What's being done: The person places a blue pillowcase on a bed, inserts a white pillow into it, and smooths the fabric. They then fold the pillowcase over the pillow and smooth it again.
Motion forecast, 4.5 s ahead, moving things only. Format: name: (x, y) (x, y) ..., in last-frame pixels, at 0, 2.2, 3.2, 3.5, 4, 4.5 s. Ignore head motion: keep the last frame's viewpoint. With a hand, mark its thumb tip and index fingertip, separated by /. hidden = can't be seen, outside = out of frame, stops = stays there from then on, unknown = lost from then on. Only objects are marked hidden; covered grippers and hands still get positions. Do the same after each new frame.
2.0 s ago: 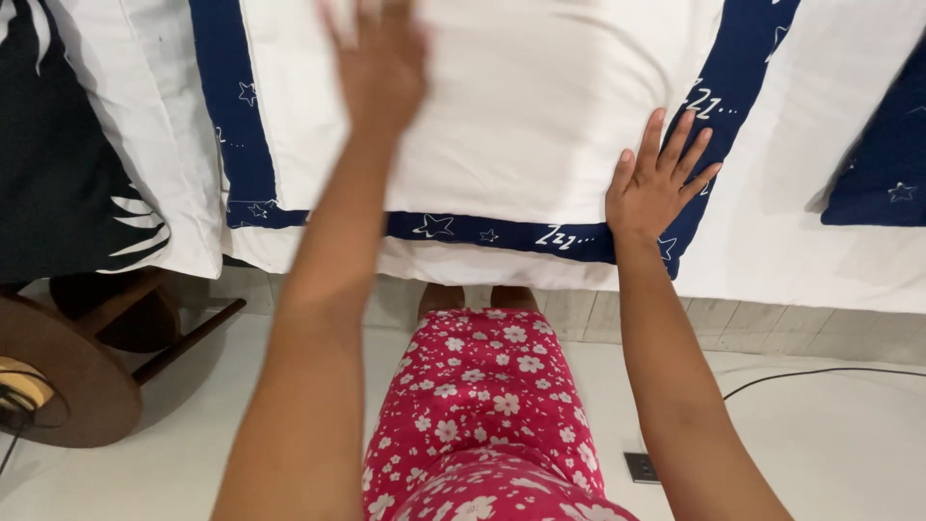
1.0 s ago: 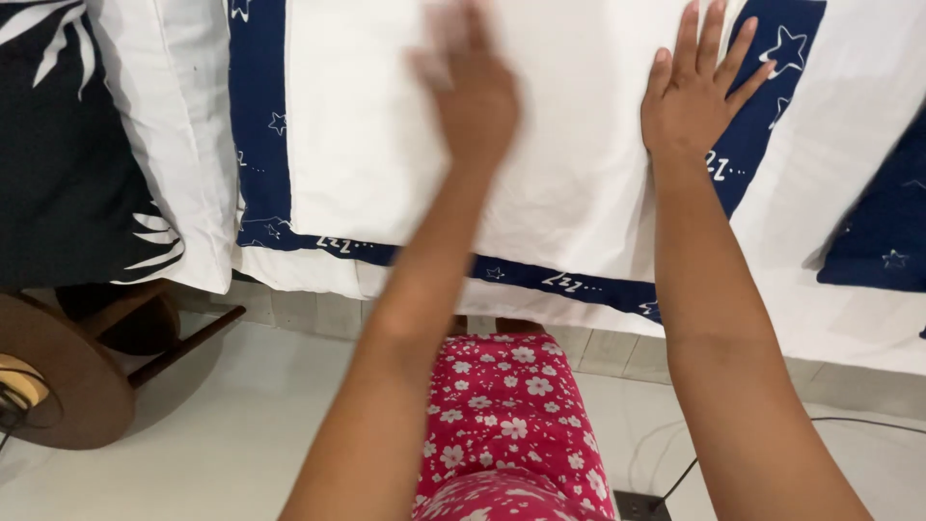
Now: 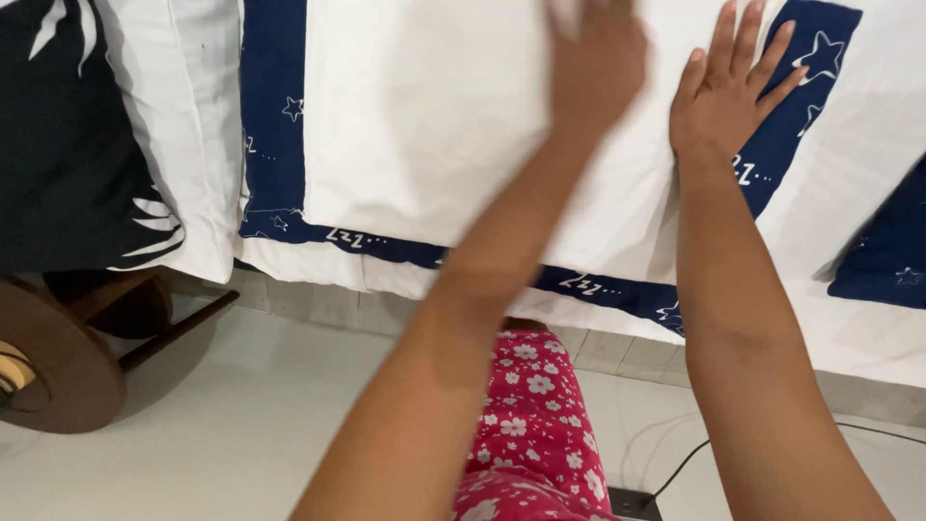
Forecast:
white pillowcase cloth: (514, 123) hidden (573, 133) (582, 143) (579, 114) (592, 116)
right hand: (701, 54)/(731, 6) outside (750, 173)/(755, 164) (804, 158)/(802, 146) (808, 94)/(818, 88) (717, 142)/(760, 95)

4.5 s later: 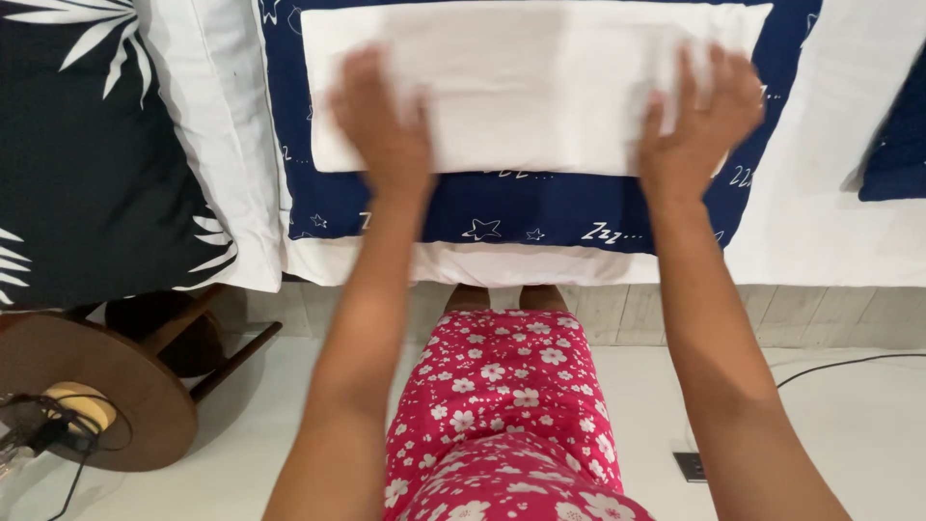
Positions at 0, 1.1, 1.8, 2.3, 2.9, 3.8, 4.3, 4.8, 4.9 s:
white pillowcase cloth: (528, 87) (528, 87) (528, 87) (528, 87) (524, 28) (507, 98) stops
left hand: (428, 89)/(385, 50) (384, 69)/(353, 27) (668, 123)/(674, 65) (331, 87)/(295, 53) (272, 52)/(258, 28) (650, 92)/(640, 30) (368, 78)/(329, 39) stops
right hand: (663, 100)/(688, 48) (451, 98)/(454, 45) (670, 65)/(706, 22) (671, 64)/(712, 18) (760, 19)/outside (605, 79)/(645, 22) (547, 85)/(570, 22) (527, 70)/(548, 14) (598, 70)/(631, 16)

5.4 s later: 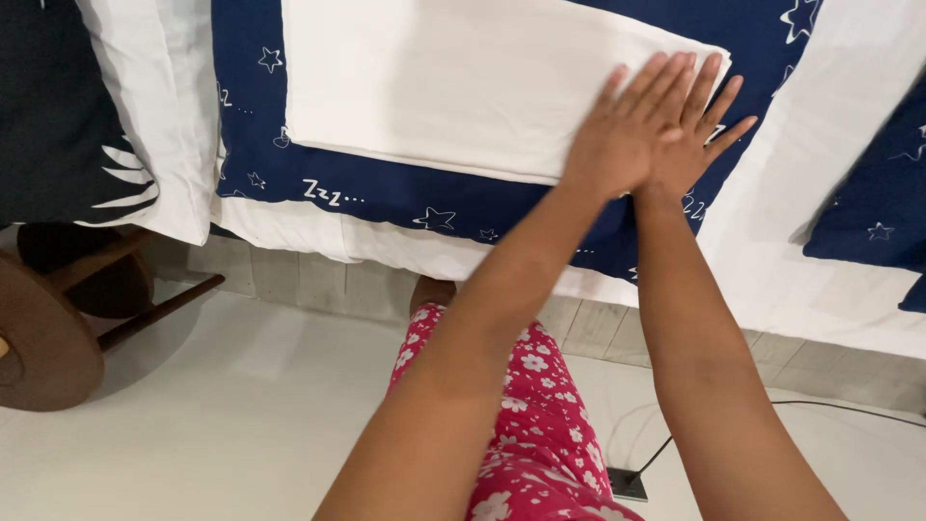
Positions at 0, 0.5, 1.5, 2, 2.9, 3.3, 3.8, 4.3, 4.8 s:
white pillowcase cloth: (495, 87) (495, 87) (495, 87) (495, 87) (475, 83) (445, 65) (456, 73) (454, 74) (441, 73)
left hand: (666, 126)/(675, 64) (382, 35)/outside (352, 86)/(315, 39) (605, 109)/(612, 46) (452, 71)/(501, 54) (344, 67)/(339, 4) (373, 74)/(342, 15) (493, 115)/(475, 43) (391, 45)/outside
right hand: (647, 97)/(693, 56) (650, 97)/(696, 55) (655, 102)/(701, 62) (651, 106)/(696, 67) (529, 147)/(570, 90) (415, 156)/(431, 92) (480, 137)/(518, 124) (513, 129)/(508, 126) (502, 121)/(495, 125)

